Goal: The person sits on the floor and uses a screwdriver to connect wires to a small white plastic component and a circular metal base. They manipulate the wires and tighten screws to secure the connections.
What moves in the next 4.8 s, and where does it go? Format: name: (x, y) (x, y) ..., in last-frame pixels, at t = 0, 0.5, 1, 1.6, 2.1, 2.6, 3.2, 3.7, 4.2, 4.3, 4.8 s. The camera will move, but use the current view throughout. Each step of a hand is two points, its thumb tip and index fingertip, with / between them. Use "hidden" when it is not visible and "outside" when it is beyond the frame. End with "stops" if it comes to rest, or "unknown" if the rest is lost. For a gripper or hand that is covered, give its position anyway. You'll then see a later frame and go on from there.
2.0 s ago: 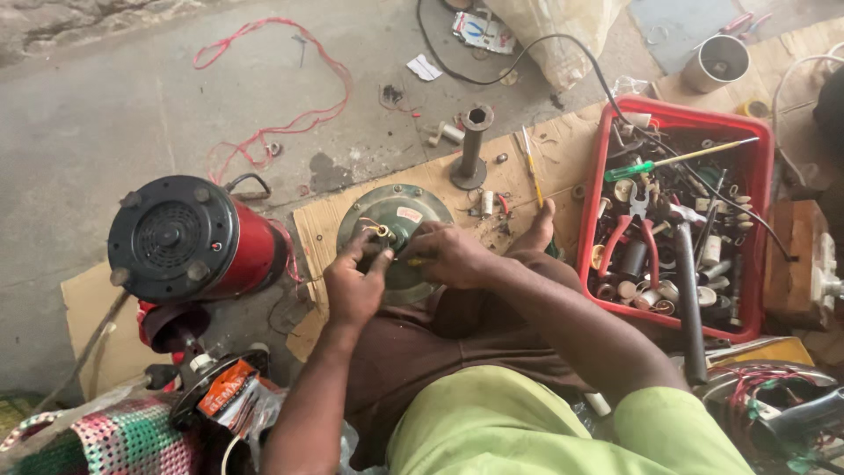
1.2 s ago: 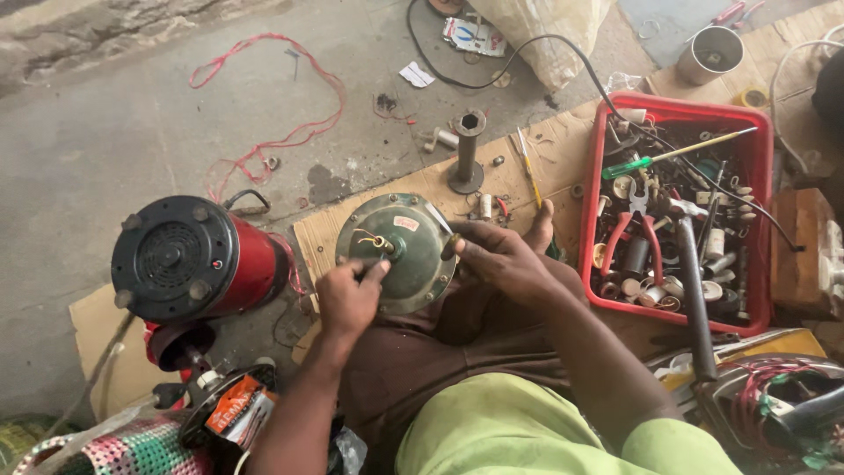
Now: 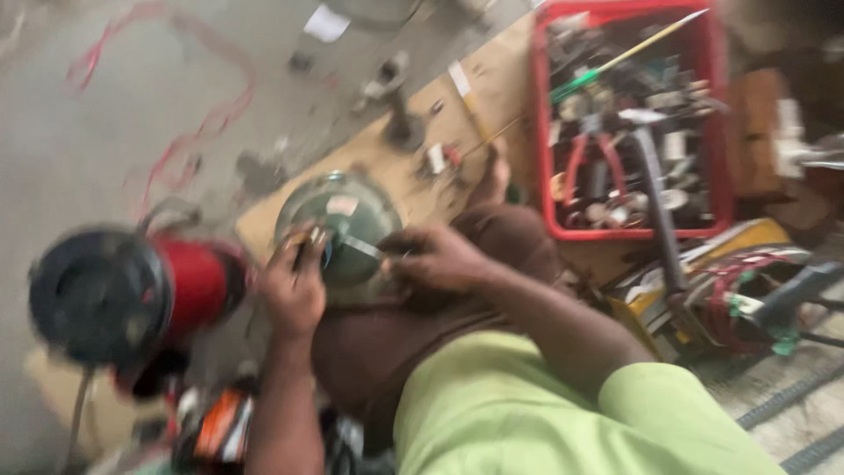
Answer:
yellow-handled screwdriver: (384, 260) (392, 253) (371, 252) (355, 270) (345, 270) (344, 270) (353, 264) (356, 257) (362, 269) (368, 273) (361, 278)
left hand: (318, 241)/(315, 226) (330, 238)/(320, 224) (321, 243)/(311, 230) (319, 247)/(304, 234) (298, 247)/(296, 232) (306, 246)/(302, 224) (317, 241)/(320, 229) (324, 237)/(322, 223) (322, 238)/(319, 224) stops
right hand: (388, 265)/(378, 251) (390, 257)/(381, 245) (371, 257)/(363, 246) (354, 272)/(348, 268) (343, 285)/(340, 258) (341, 276)/(341, 272) (358, 256)/(353, 265) (356, 255)/(359, 273) (359, 248)/(356, 265) (349, 252)/(355, 270) (345, 246)/(347, 263)

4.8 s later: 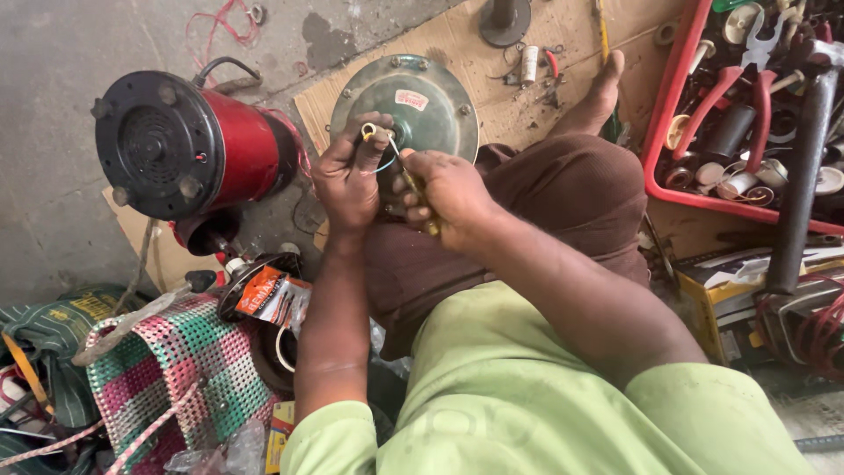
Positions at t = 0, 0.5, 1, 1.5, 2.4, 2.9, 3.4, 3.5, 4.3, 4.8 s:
yellow-handled screwdriver: (414, 187) (420, 188) (453, 150) (441, 141) (462, 138) (456, 146) (453, 154) (448, 149) (435, 143) (430, 142)
left hand: (382, 135)/(376, 115) (382, 137)/(369, 119) (380, 137)/(375, 115) (382, 133)/(369, 122) (399, 128)/(394, 111) (399, 130)/(393, 110) (398, 138)/(395, 119) (396, 141)/(395, 121) (394, 144)/(386, 119) (394, 141)/(393, 122)
right hand: (404, 148)/(403, 168) (409, 154)/(410, 168) (451, 159)/(447, 137) (447, 137)/(442, 133) (467, 140)/(456, 130) (464, 130)/(456, 144) (454, 143)/(451, 156) (453, 143)/(451, 153) (442, 149)/(431, 137) (443, 151)/(425, 140)

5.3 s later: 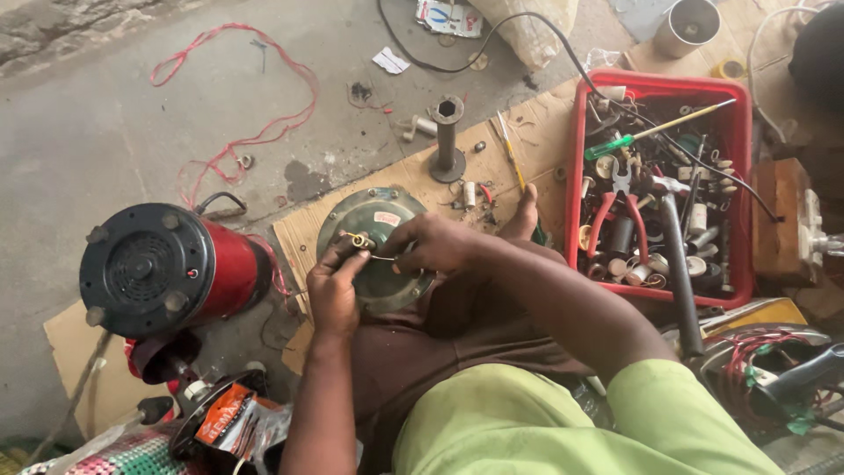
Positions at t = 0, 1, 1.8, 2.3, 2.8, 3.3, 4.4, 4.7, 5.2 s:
yellow-handled screwdriver: (396, 260) (416, 298) (378, 241) (394, 245) (418, 265) (442, 269) (394, 266) (399, 259) (401, 244)
left hand: (363, 257)/(362, 238) (370, 251)/(364, 243) (375, 303)/(387, 322) (374, 246)/(366, 228) (374, 240)/(368, 232) (382, 251)/(365, 233) (382, 251)/(361, 237) (380, 250)/(361, 238) (375, 250)/(363, 235)
right hand: (404, 270)/(387, 255) (426, 291)/(404, 287) (361, 254)/(379, 241) (376, 257)/(380, 262) (399, 283)/(400, 287) (443, 285)/(436, 271) (397, 269)/(389, 260) (402, 261)/(397, 253) (410, 251)/(400, 236)

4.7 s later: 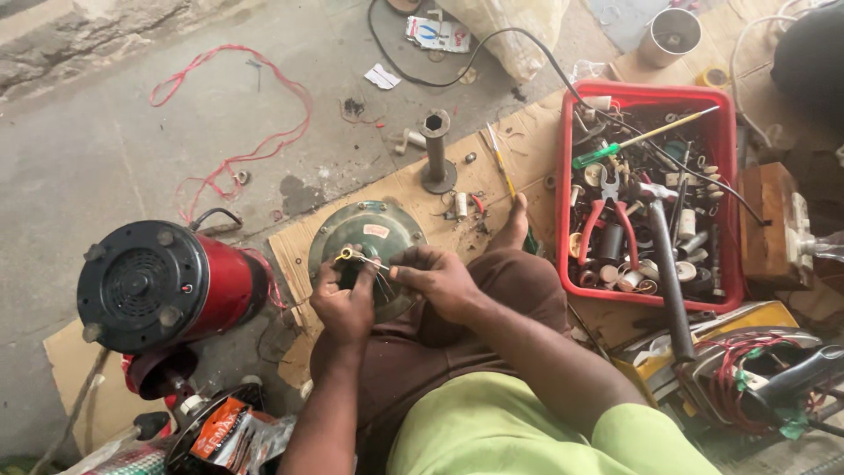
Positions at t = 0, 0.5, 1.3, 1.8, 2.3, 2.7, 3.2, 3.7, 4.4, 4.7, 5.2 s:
yellow-handled screwdriver: (392, 270) (393, 255) (394, 250) (403, 251) (413, 257) (402, 253) (421, 258) (405, 260) (407, 251) (404, 246) (398, 263)
left hand: (373, 261)/(355, 250) (368, 262)/(356, 247) (358, 249)/(347, 243) (364, 250)/(350, 240) (372, 247)/(357, 242) (368, 247)/(356, 237) (371, 244)/(355, 241) (370, 242)/(351, 253) (376, 249)/(353, 246) (366, 250)/(355, 240) (352, 262)/(348, 246)
right hand: (394, 272)/(390, 264) (402, 262)/(393, 247) (402, 259)/(389, 249) (404, 260)/(396, 249) (413, 253)/(403, 254) (413, 260)/(395, 251) (421, 262)/(414, 251) (405, 256)/(401, 255) (404, 258)/(404, 242) (405, 259)/(394, 239) (397, 267)/(397, 257)

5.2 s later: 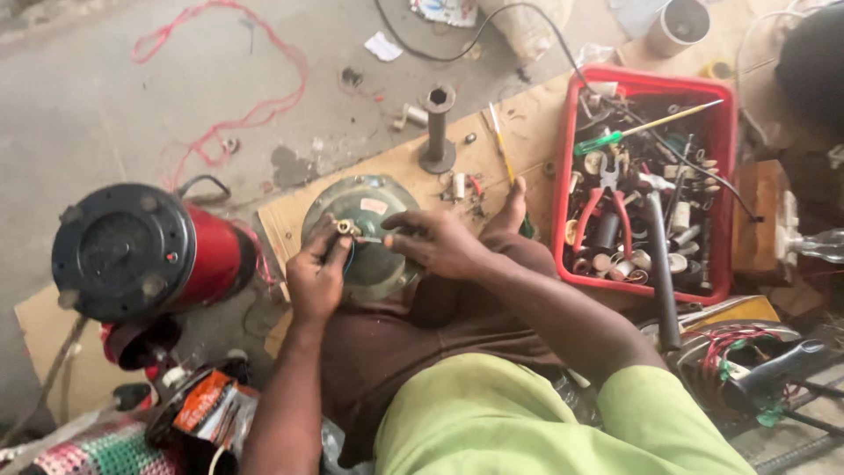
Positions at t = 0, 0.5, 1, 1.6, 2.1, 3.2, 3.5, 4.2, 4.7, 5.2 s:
yellow-handled screwdriver: (393, 241) (384, 246) (386, 244) (375, 248) (373, 242) (415, 201) (427, 189) (354, 228) (374, 219) (456, 178)
left hand: (345, 238)/(342, 222) (351, 240)/(353, 229) (350, 240)/(352, 227) (354, 240)/(353, 225) (351, 237)/(352, 224) (359, 234)/(359, 225) (370, 239)/(357, 235) (350, 280)/(358, 282) (307, 321)/(306, 319) (345, 241)/(359, 232)
right hand: (392, 245)/(392, 236) (387, 246)/(386, 247) (381, 254)/(378, 241) (380, 259)/(369, 249) (375, 246)/(377, 239) (404, 278)/(407, 270) (435, 216)/(431, 201) (338, 240)/(344, 226) (353, 240)/(352, 226) (435, 186)/(438, 179)

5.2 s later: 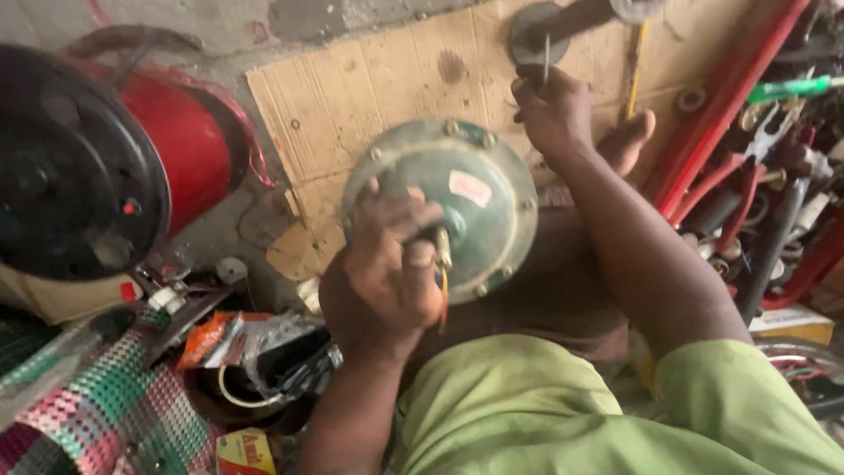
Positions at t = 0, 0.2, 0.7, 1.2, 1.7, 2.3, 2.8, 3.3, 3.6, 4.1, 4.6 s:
yellow-handled screwdriver: (546, 73) (507, 1) (520, 19) (539, 46) (503, 59) (512, 59) outside (546, 56) (581, 122) (591, 187) (623, 180)
white plastic connector with ring clip: hidden hidden hidden (468, 35) (427, 81) (381, 110) (383, 95) (381, 67) (413, 73) (492, 189) (563, 206)
left hand: (421, 245)/(432, 210) (425, 250)/(441, 225) (437, 247)/(449, 223) (432, 140)/(408, 111) (448, 102)/(414, 58) (371, 117)/(350, 95) (379, 123)/(355, 100) (390, 104)/(358, 76) (408, 123)/(374, 68) (504, 251)/(489, 207) (585, 282)/(578, 241)
right hand: (514, 79)/(517, 63) (485, 9)/outside outside (491, 60)/(469, 41) (456, 86)/(436, 72) (481, 66)/(484, 62) outside (480, 59)/(481, 46) (518, 135)/(515, 118) (523, 195)/(517, 176) (568, 190)/(561, 179)

